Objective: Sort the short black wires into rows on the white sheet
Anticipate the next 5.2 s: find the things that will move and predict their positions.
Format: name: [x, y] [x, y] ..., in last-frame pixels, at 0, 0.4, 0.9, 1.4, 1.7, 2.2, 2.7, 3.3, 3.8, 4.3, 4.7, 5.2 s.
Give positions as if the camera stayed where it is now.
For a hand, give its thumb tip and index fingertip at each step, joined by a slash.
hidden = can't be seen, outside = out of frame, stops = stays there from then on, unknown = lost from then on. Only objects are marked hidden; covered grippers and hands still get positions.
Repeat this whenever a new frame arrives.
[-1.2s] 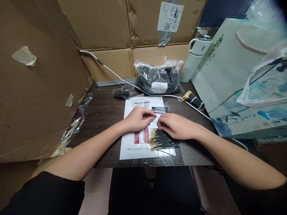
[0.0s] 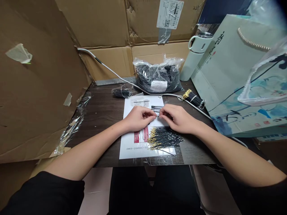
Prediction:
small black sleeve: hidden hidden hidden hidden hidden hidden [156, 116] [140, 117] hidden hidden hidden hidden
small black sleeve: hidden hidden hidden hidden hidden hidden hidden [130, 125] [131, 125] [131, 124] [132, 123] [135, 117]
left hand: [156, 117]/[157, 118] [156, 117]/[157, 118] [157, 117]/[157, 118] [156, 118]/[157, 118] [156, 117]/[157, 118] [156, 118]/[156, 118] [157, 118]/[156, 118] [136, 120]/[139, 120] [128, 124]/[130, 124] [128, 126]/[129, 127] [127, 122]/[128, 122] [130, 119]/[130, 119]

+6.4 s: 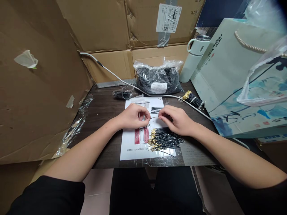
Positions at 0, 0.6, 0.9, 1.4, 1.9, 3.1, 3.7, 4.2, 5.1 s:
left hand: [147, 122]/[149, 122] [153, 120]/[153, 118] [154, 120]/[154, 118] [154, 120]/[154, 118] [155, 120]/[154, 117] [155, 120]/[154, 118] [151, 119]/[151, 115] [132, 115]/[132, 115] [139, 113]/[139, 116]
right hand: [161, 117]/[161, 119] [162, 117]/[162, 118] [162, 116]/[162, 118] [162, 116]/[162, 118] [162, 115]/[162, 117] [162, 116]/[162, 118] [161, 115]/[162, 117] [158, 115]/[159, 115] [163, 128]/[164, 130]

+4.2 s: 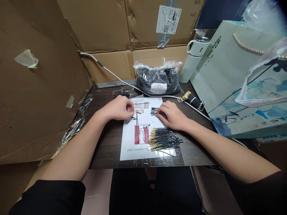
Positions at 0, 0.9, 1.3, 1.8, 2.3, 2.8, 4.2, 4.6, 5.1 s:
small black sleeve: hidden hidden hidden [141, 116] [144, 116] [149, 117] [154, 114] stops
left hand: [132, 115]/[132, 115] [139, 113]/[138, 116] [138, 113]/[137, 116] [138, 114]/[141, 114] [142, 116]/[143, 118] [148, 118]/[149, 118] [152, 115]/[153, 116] stops
right hand: [157, 115]/[159, 116] [163, 129]/[163, 130] [160, 127]/[163, 129] [161, 126]/[163, 129] [160, 120]/[161, 122] [162, 117]/[162, 118] stops

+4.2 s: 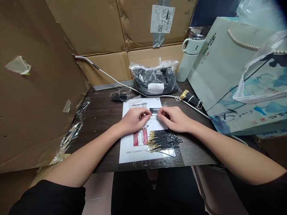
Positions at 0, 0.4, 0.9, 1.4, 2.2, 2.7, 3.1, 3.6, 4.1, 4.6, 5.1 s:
small black sleeve: hidden hidden hidden hidden hidden hidden hidden hidden [130, 123] [132, 124] [151, 116]
left hand: [151, 116]/[151, 117] [151, 117]/[152, 117] [151, 117]/[153, 118] [152, 118]/[153, 118] [151, 119]/[152, 119] [151, 120]/[152, 119] [150, 119]/[152, 118] [134, 119]/[134, 121] [124, 124]/[121, 124] [129, 127]/[129, 128] [152, 118]/[152, 116]

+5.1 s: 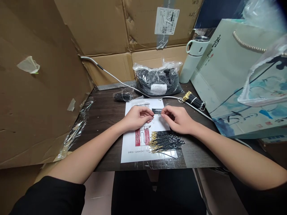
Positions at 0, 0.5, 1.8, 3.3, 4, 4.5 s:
left hand: [154, 119]/[154, 117] [154, 118]/[154, 117] [156, 119]/[157, 118] [148, 113]/[148, 114] [141, 107]/[138, 95] [143, 110]/[141, 99]
right hand: [163, 116]/[163, 117] [163, 116]/[163, 118] [161, 118]/[161, 120] [160, 115]/[161, 112] [166, 113]/[168, 114] [167, 112]/[168, 113]

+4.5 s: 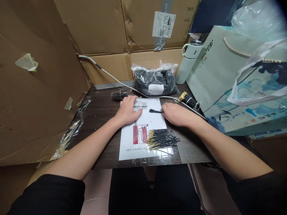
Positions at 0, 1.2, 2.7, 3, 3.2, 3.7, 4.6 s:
small bunch of sleeved black wires: [157, 111] [150, 111] [132, 104] stops
left hand: [140, 109]/[139, 99] [149, 116]/[149, 105] [135, 107]/[135, 99] [134, 106]/[135, 96] [134, 107]/[135, 96] stops
right hand: [164, 112]/[164, 112] [159, 112]/[159, 112] [167, 85]/[162, 82] unknown

